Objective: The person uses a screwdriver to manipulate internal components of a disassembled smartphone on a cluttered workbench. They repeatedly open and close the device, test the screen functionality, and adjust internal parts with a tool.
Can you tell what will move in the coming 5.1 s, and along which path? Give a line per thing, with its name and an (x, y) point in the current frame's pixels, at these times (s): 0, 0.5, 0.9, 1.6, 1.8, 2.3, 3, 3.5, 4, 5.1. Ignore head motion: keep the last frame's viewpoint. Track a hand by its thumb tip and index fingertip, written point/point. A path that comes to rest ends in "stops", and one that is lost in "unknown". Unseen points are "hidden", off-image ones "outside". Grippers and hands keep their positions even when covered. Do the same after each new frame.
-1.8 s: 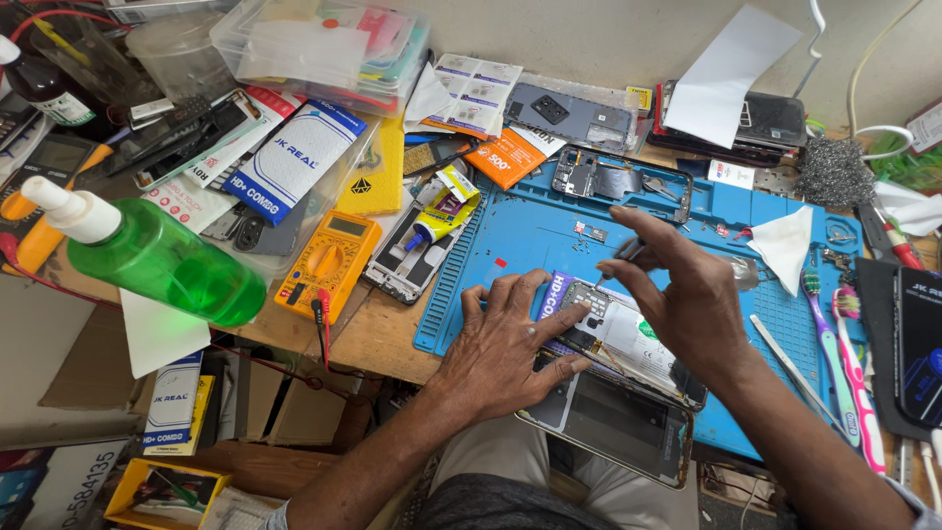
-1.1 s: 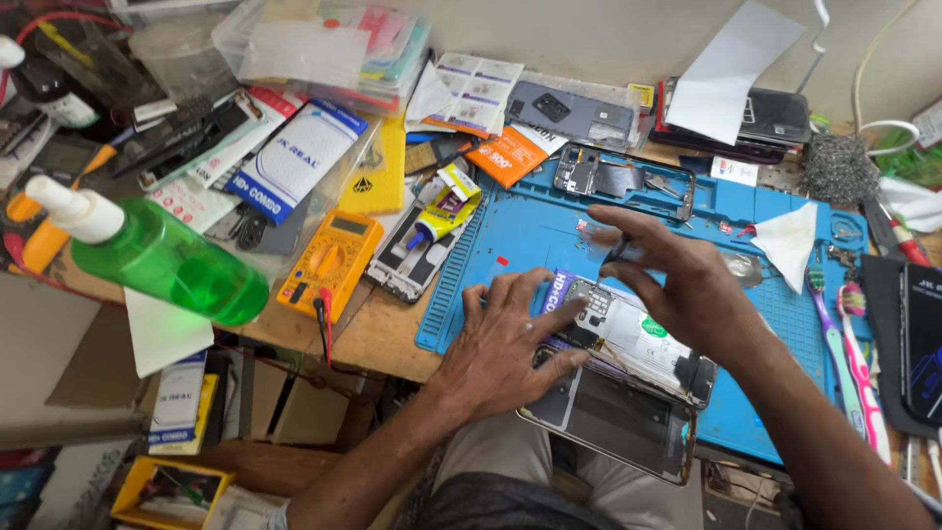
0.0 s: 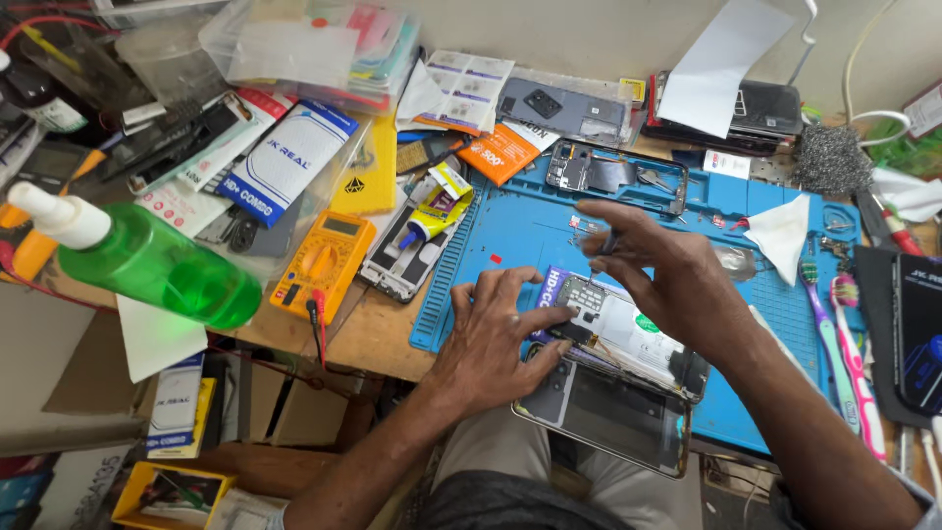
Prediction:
grey and black precision screwdriver: (606, 247) (663, 254) (713, 261) (544, 219) (528, 212) (554, 209) (638, 252) (660, 273) (580, 263) (635, 296)
smartphone body with screen: (630, 331) (607, 335) (620, 331) stops
right hand: (591, 259)/(598, 195) (603, 264)/(596, 204) (721, 254)/(781, 190) (542, 225)/(561, 159) (528, 214)/(544, 153) (554, 209)/(581, 149) (635, 253)/(672, 196) (647, 281)/(685, 219) (575, 270)/(601, 205) (623, 306)/(660, 248)

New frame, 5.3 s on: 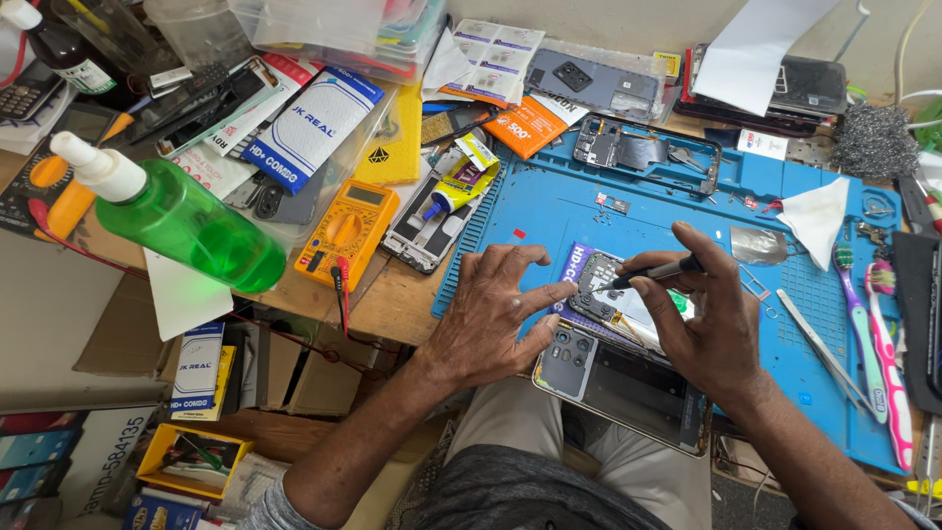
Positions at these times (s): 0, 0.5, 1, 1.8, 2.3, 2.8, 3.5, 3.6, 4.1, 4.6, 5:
grey and black precision screwdriver: (652, 272) (643, 272) (616, 264) (621, 256) (611, 254) (648, 253) (698, 242) (687, 233) (552, 239) (607, 234) (650, 261)
smartphone body with screen: (636, 306) (632, 303) (629, 306) (624, 297) (623, 297) (634, 285) (640, 283) (620, 288) stops
left hand: (553, 327)/(571, 290) (551, 329)/(563, 291) (551, 330)/(562, 280) (546, 320)/(565, 280) (535, 321)/(568, 280) (539, 323)/(575, 288) (538, 319)/(569, 282) (522, 308)/(554, 273) (446, 274)/(461, 248) (453, 270)/(465, 245) (454, 271)/(466, 244)
right hand: (639, 285)/(680, 226) (631, 289)/(659, 228) (605, 288)/(606, 228) (601, 275)/(610, 217) (595, 274)/(600, 218) (627, 268)/(653, 205) (669, 248)/(731, 198) (669, 237)/(729, 180) (547, 247)/(561, 189) (602, 240)/(629, 180) (654, 255)/(679, 205)

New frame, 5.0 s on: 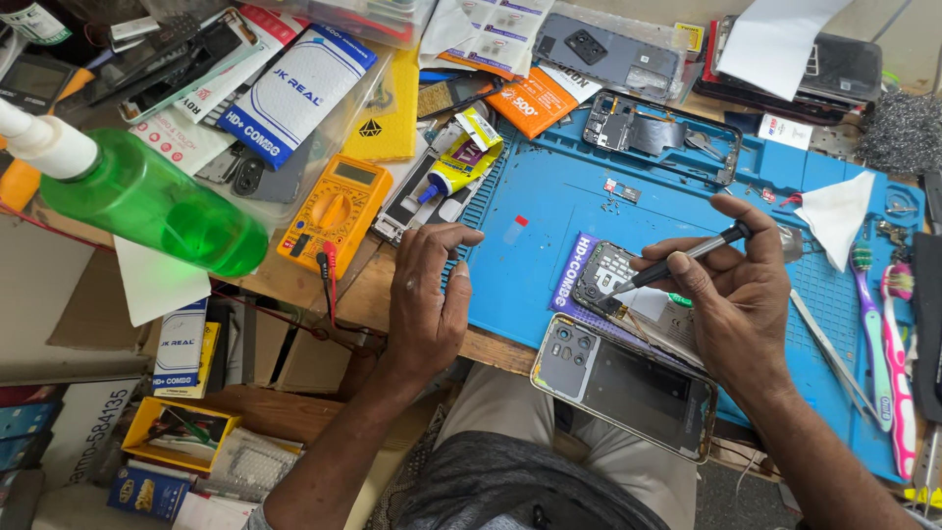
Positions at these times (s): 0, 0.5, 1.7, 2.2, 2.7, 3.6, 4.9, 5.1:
grey and black precision screwdriver: (674, 262) (671, 265) (626, 289) (649, 286) (632, 289) (643, 276) (913, 329) (913, 329)
smartphone body with screen: (651, 305) (651, 305) (642, 322) (644, 314) (644, 313) (651, 300) (723, 296) (723, 296)
left hand: (460, 267)/(474, 237) (460, 266)/(474, 238) (570, 344)/(594, 286) (569, 341)/(596, 285) (572, 338)/(599, 285) (573, 340)/(600, 283) (557, 399)/(574, 340) (550, 388)/(562, 366)
right hand: (679, 257)/(711, 202) (673, 262)/(701, 209) (621, 306)/(616, 249) (619, 300)/(618, 243) (617, 301)/(617, 242) (623, 298)/(631, 232) (697, 483)/(691, 415) (695, 466)/(684, 432)

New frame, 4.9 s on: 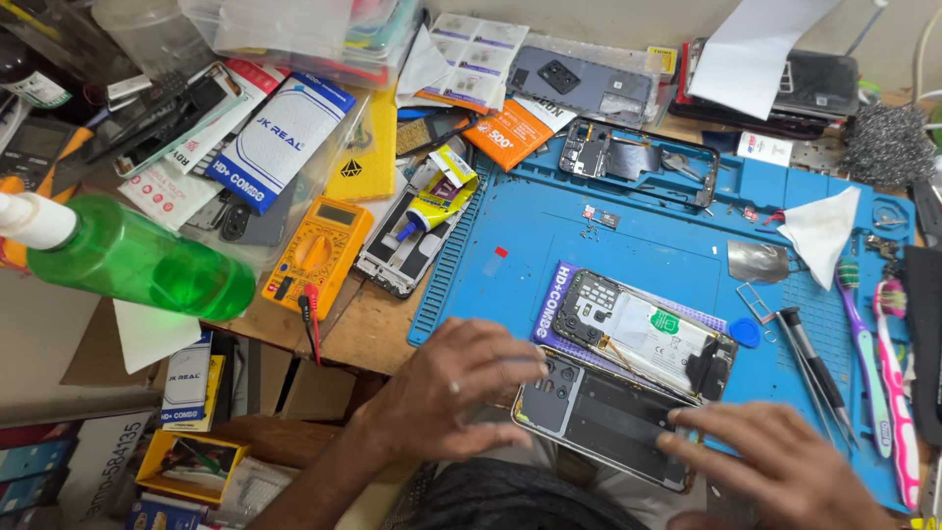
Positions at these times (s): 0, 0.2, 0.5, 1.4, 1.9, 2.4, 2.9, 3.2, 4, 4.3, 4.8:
smartphone body with screen: (645, 336) (645, 336) (645, 336) (663, 339) (657, 398) (637, 416) (690, 475) (700, 494) (712, 391) (784, 524) outside
gold phone back cover: (603, 418) (611, 397) (643, 346) (662, 295) (670, 316) (663, 330) (674, 369) (672, 378) (679, 303) (713, 366) hidden
left hand: (523, 430)/(535, 370) (518, 418)/(528, 395) (566, 312)/(582, 287) (616, 387)/(573, 304) (666, 367)/(609, 251) (647, 362)/(617, 254) (645, 342)/(669, 322) (640, 340)/(673, 328) (644, 327)/(665, 314) (653, 340)/(646, 337) (651, 358)/(665, 335)
right hand: (680, 507)/(667, 437) (677, 488)/(662, 454) (736, 372)/(747, 332) (694, 345)/(686, 289) (689, 378)/(693, 313) (672, 396)/(683, 329) (755, 312)/(753, 273) (744, 301)/(734, 278) (729, 393)/(756, 320) (756, 415)/(771, 385) (745, 401)/(775, 349)

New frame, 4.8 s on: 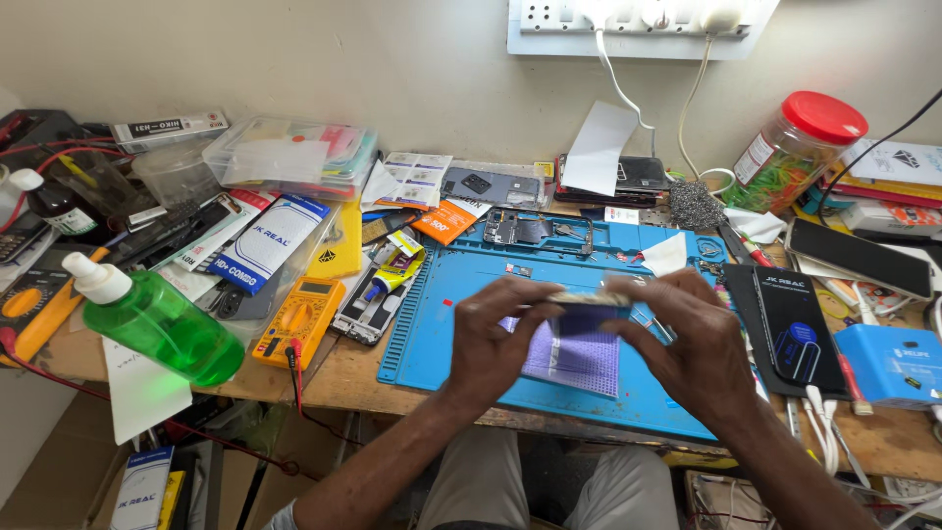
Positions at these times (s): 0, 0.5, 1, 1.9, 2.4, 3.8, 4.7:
smartphone body with screen: (589, 306) (565, 317) (577, 316) (591, 284) (583, 302) (579, 327) (558, 317)
left hand: (546, 306)/(551, 289) (549, 314)/(555, 299) (566, 317)/(570, 305) (549, 291)/(549, 275) (554, 296)/(564, 279) (551, 322)/(557, 307) (534, 314)/(539, 303)
right hand: (612, 329)/(617, 288) (580, 329)/(582, 308) (588, 329)/(582, 305) (627, 308)/(635, 280) (605, 318)/(612, 278) (609, 348)/(607, 306) (589, 334)/(580, 302)

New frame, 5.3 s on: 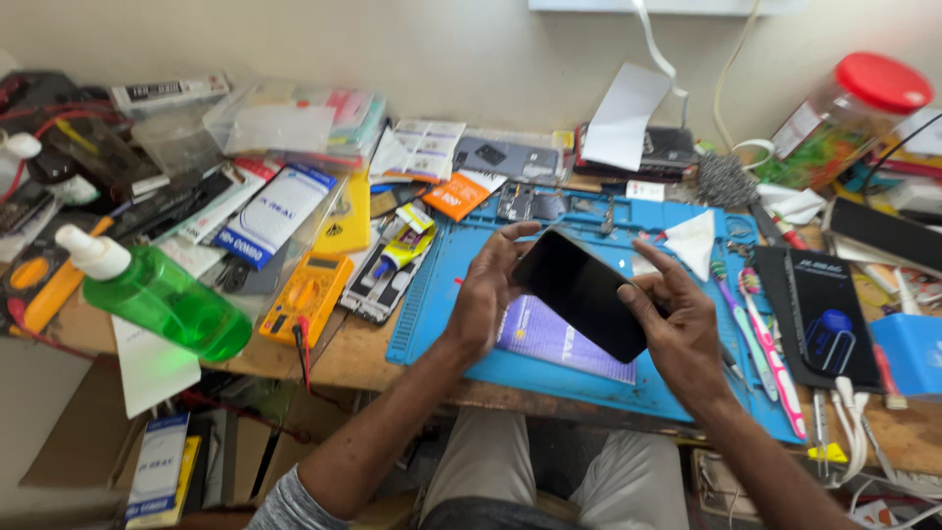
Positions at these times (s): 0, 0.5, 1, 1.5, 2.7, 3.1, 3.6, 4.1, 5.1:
smartphone body with screen: (584, 293) (594, 250) (604, 231) (577, 210) (621, 261) (625, 268) (627, 271) (624, 271) (638, 274)
SIM card tray: hidden (659, 292) (659, 292) (659, 292) (699, 238) (698, 245) (697, 247) hidden hidden
left hand: (522, 255)/(553, 245) (540, 218)/(627, 228) (558, 199)/(634, 213) (541, 183)/(608, 195) (598, 273)/(607, 257) (604, 279)/(614, 265) (604, 282)/(614, 268) (608, 287)/(624, 267) (620, 266)/(635, 232)
right hand: (619, 295)/(628, 250) (627, 348)/(627, 294) (662, 240)/(674, 178) (704, 229)/(706, 211) (725, 256)/(728, 229) (716, 263)/(720, 238) (714, 263)/(716, 240) (678, 267)/(698, 244) (657, 266)/(675, 218)

